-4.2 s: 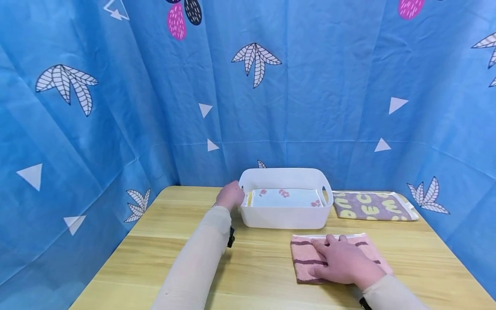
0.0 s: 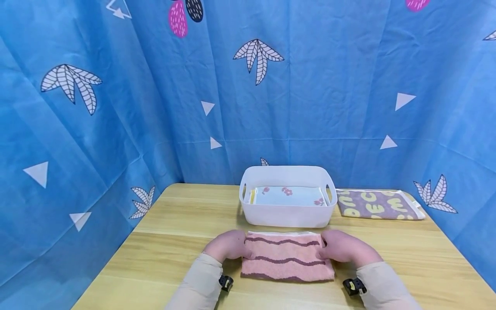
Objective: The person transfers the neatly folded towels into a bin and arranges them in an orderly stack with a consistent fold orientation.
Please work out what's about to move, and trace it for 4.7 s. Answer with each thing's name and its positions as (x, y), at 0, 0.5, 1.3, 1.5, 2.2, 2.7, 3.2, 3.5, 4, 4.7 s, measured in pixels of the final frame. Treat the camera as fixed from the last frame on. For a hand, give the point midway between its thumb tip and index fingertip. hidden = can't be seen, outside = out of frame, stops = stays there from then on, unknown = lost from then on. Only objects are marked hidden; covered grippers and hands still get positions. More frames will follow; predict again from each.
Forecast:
pink towel with wavy stripes: (286, 256) (286, 256) (285, 254) (284, 252) (283, 242) (282, 233) (281, 225) (283, 222) (286, 205) (286, 189)
left hand: (246, 255) (245, 256) (244, 251) (245, 249) (242, 238) (239, 227) (237, 220) (240, 217) (243, 201) (245, 187)
right hand: (318, 253) (320, 256) (320, 252) (319, 251) (319, 241) (322, 232) (317, 223) (320, 220) (322, 203) (320, 187)

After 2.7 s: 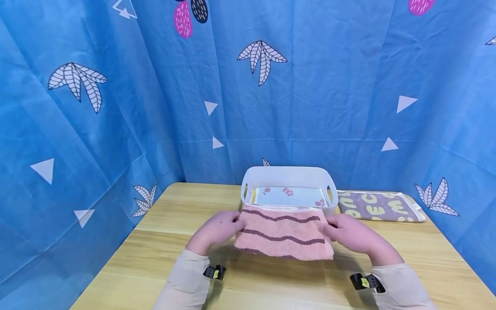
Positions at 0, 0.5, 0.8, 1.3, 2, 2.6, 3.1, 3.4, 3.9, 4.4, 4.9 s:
pink towel with wavy stripes: (284, 232) (282, 224) (284, 221) (287, 205) (287, 189) (289, 185) (289, 187) (288, 197) stops
left hand: (241, 226) (239, 219) (242, 216) (245, 201) (247, 186) (252, 183) (253, 182) (253, 182) (250, 181) (242, 182) (242, 186)
right hand: (323, 232) (319, 223) (322, 220) (323, 203) (321, 188) (321, 182) stops

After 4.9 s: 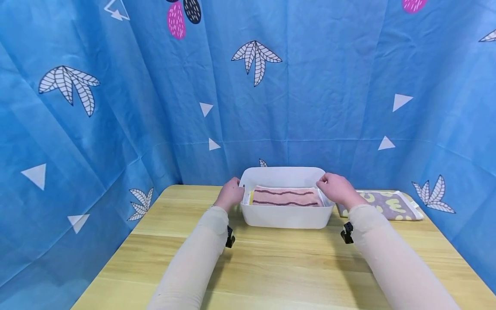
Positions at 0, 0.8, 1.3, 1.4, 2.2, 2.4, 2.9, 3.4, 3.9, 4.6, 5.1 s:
purple towel with yellow letters: (383, 204) (383, 204) (383, 204) (383, 204) (378, 205) (378, 205) (379, 205) (381, 212) (381, 226) (375, 246) (358, 253)
right hand: (316, 184) (338, 189) (355, 196) (359, 197) (355, 200) (355, 199) (355, 205) (356, 210) (356, 224) (349, 245) (332, 252)

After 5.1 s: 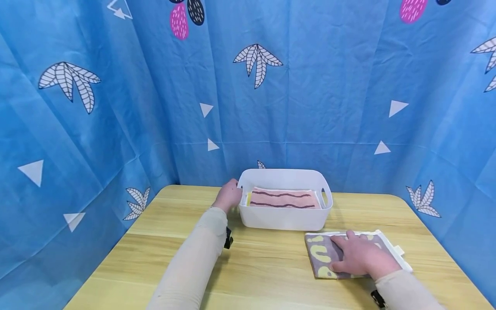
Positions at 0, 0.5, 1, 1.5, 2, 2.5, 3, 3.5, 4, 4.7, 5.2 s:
purple towel with yellow letters: (354, 254) (323, 254) (294, 253) (288, 252) (289, 251) (289, 251) (289, 251) (289, 251) (288, 252) (287, 252) (288, 247)
left hand: (237, 189) (237, 189) (237, 188) (237, 188) (237, 189) (238, 209) (242, 236) (246, 252) (246, 254) (244, 252) (244, 246)
right hand: (329, 253) (298, 255) (269, 253) (265, 251) (277, 250) (305, 238) (320, 240) (322, 249) (323, 252) (320, 251) (320, 246)

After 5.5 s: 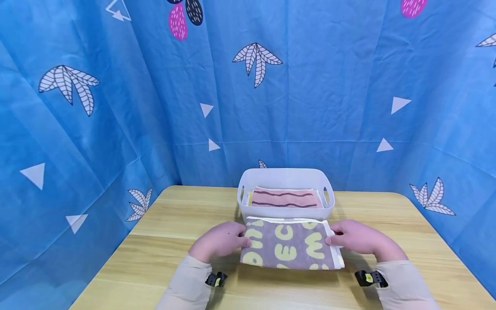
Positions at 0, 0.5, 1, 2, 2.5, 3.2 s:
purple towel with yellow letters: (290, 244) (289, 236) (290, 229) (285, 189) stops
left hand: (245, 244) (241, 238) (243, 228) (244, 188) (245, 184) (248, 186)
right hand: (323, 242) (325, 235) (326, 227) (320, 189) (316, 185) (316, 185)

